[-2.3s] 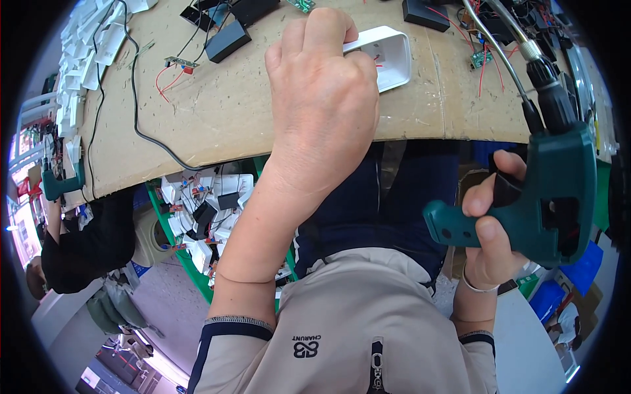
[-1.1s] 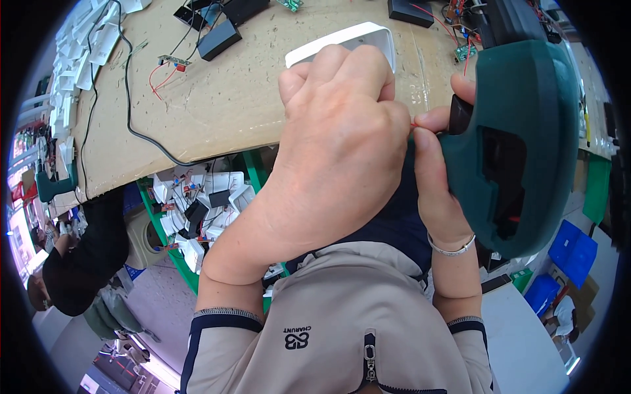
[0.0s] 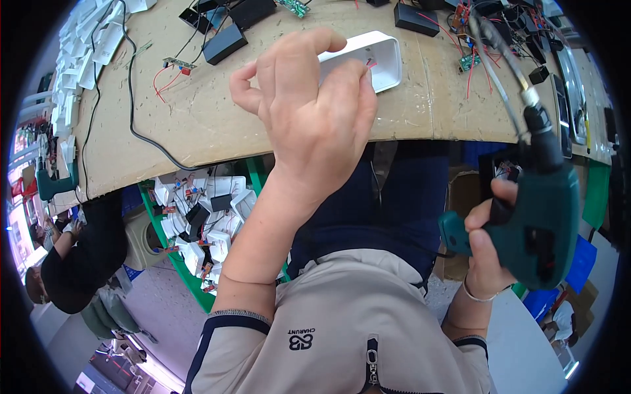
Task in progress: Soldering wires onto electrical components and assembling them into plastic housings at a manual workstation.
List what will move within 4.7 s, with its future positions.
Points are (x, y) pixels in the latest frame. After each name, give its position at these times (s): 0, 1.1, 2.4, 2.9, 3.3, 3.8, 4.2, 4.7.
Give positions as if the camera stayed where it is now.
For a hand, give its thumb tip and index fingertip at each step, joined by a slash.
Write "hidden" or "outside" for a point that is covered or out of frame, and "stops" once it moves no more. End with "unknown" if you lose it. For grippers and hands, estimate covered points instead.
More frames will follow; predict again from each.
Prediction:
green soldering gun: (537, 217) (483, 188) (481, 177) (485, 177) (508, 194) (541, 204) (553, 225) (543, 225)
white plastic housing: (360, 61) (369, 57) (370, 58) (375, 56) (379, 51) (386, 72) (189, 263) (183, 219)
left hand: (359, 77)/(355, 72) (359, 71)/(354, 71) (355, 65)/(354, 61) (359, 64)/(358, 59) (370, 69)/(359, 64) (380, 88)/(370, 77) (201, 237)/(171, 242) (179, 224)/(177, 219)
right hand: (476, 233)/(516, 179) (443, 218)/(455, 178) (440, 213)/(465, 166) (445, 215)/(459, 173) (469, 233)/(485, 183) (500, 226)/(526, 187) (520, 250)/(537, 180) (507, 251)/(532, 187)

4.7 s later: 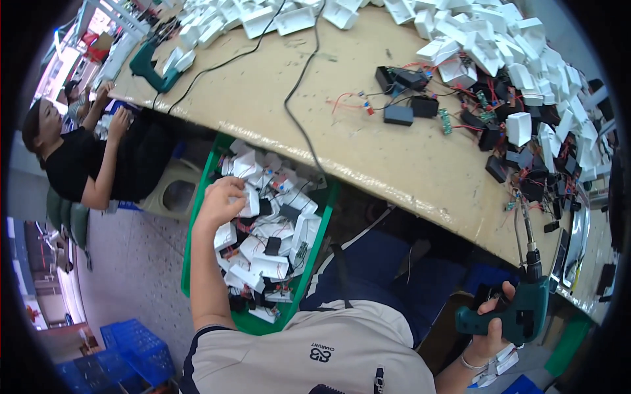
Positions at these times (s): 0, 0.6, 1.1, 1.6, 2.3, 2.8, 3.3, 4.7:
green soldering gun: (523, 307) (529, 282) (532, 280) (531, 303) (530, 299) (530, 290) (518, 238) (524, 256)
white plastic housing: (340, 12) (337, 18) (432, 89) (458, 166) stops
black capacitor with circuit board and red wires: (385, 79) (385, 79) (385, 79) (385, 79) (380, 80) (395, 57) (356, 155) (360, 155)
black capacitor with circuit board and red wires: (410, 80) (410, 80) (410, 80) (410, 80) (410, 80) (382, 83) (364, 84) (364, 84)
left hand: (240, 202)/(240, 197) (345, 7)/(330, 12) (410, 108)/(419, 99) (391, 144)/(392, 141) (347, 50)/(351, 51) outside (459, 183)/(463, 178) (451, 187)/(456, 185)
right hand: (497, 318)/(520, 286) (506, 291)/(523, 267) (508, 288)/(524, 264) (506, 310)/(522, 286) (505, 306)/(525, 280) (504, 298)/(526, 271) (505, 255)/(507, 220) (499, 267)/(509, 242)

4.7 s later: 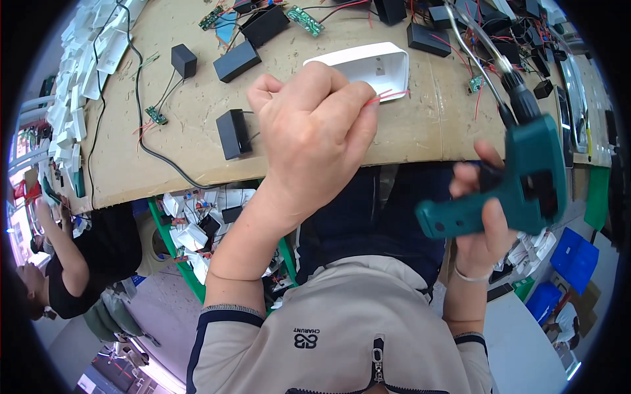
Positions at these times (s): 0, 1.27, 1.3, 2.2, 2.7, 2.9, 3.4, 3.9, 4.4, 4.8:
green soldering gun: (527, 167) (486, 194) (486, 194) (487, 187) (487, 193) (490, 195) (515, 221) (482, 113) (468, 104) (472, 116)
black capacitor with circuit board and red wires: (234, 134) (235, 133) (235, 133) (235, 133) (235, 133) (235, 133) (234, 132) (238, 135) (256, 145) (250, 155)
left hand: (364, 107)/(365, 102) (369, 82)/(366, 72) (369, 82)/(366, 72) unknown
right hand: (491, 203)/(497, 143) (442, 237)/(459, 189) (443, 236)/(459, 188) (444, 229)/(462, 190) (445, 233)/(465, 186) (447, 235)/(466, 186) (466, 254)/(491, 195) (471, 135)/(460, 84) (454, 126)/(447, 78) (453, 138)/(451, 86)

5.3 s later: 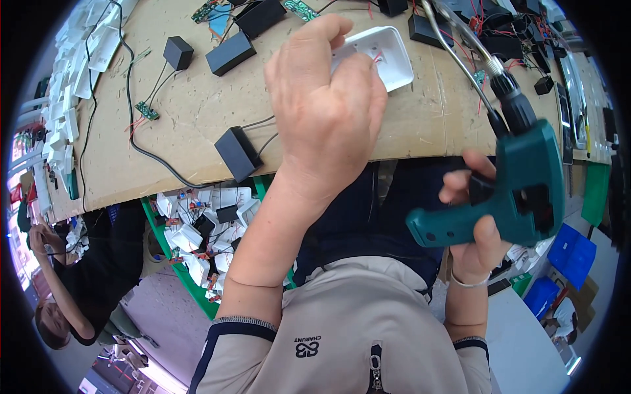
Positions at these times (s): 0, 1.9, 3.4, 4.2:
green soldering gun: (525, 179) (495, 179) (496, 184) (530, 224)
black capacitor with circuit board and red wires: (239, 154) (241, 151) (241, 152) (255, 145)
right hand: (492, 220)/(492, 144) (452, 220)/(464, 173) (452, 224)/(466, 172) (490, 253)/(509, 194)

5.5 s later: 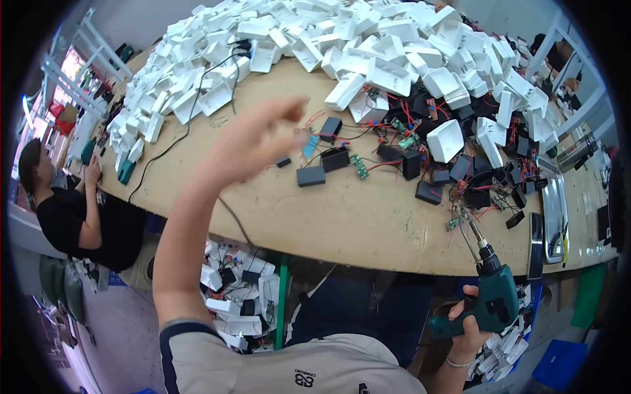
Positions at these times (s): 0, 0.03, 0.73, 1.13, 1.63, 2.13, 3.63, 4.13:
green soldering gun: (493, 297) (496, 297) (501, 291) (502, 302) (499, 301) (500, 304) (444, 240) (459, 321)
white plastic housing: (353, 65) (353, 65) (385, 198) (374, 218) (374, 218) (374, 218) (374, 218) (387, 219)
black capacitor with circuit board and red wires: (283, 161) (283, 161) (283, 161) (283, 161) (276, 150) (274, 151) (295, 240) (293, 237)
left hand: (300, 143)/(302, 109) (323, 107)/(320, 80) (381, 187)/(393, 176) (358, 214)/(354, 197) (216, 159)/(225, 164) (219, 136)/(222, 130) (378, 244)/(383, 237) (380, 223)/(380, 216)
right hand: (469, 317)/(486, 283) (470, 316)/(487, 282) (479, 306)/(493, 276) (478, 319)/(492, 287) (477, 317)/(490, 286) (476, 321)/(493, 289) (430, 254)/(435, 219) (426, 340)/(446, 310)

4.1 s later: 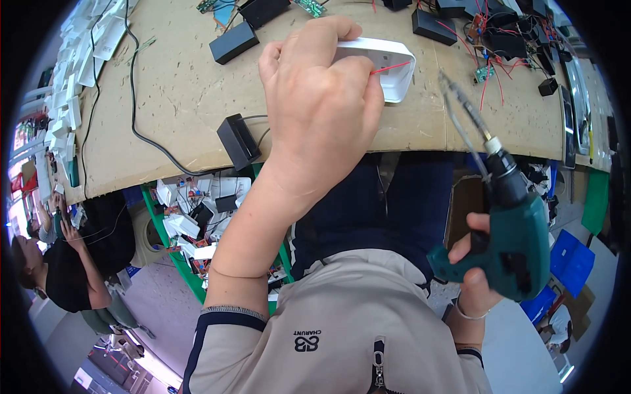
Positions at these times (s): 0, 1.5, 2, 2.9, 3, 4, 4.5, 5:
green soldering gun: (516, 236) (478, 234) (468, 217) (465, 202) (464, 203) (470, 204) (469, 200) (472, 212)
left hand: (366, 77)/(362, 67) (375, 66)/(371, 62) (373, 70)/(369, 64) (367, 72)/(362, 70) (362, 69)/(363, 64) (365, 67)/(364, 60) (370, 68)/(367, 60) (373, 70)/(368, 64)
right hand: (475, 273)/(491, 210) (436, 267)/(456, 209) (420, 248)/(441, 198) (413, 238)/(434, 210) (412, 238)/(431, 210) (415, 241)/(443, 198) (414, 239)/(440, 199) (420, 249)/(446, 194)

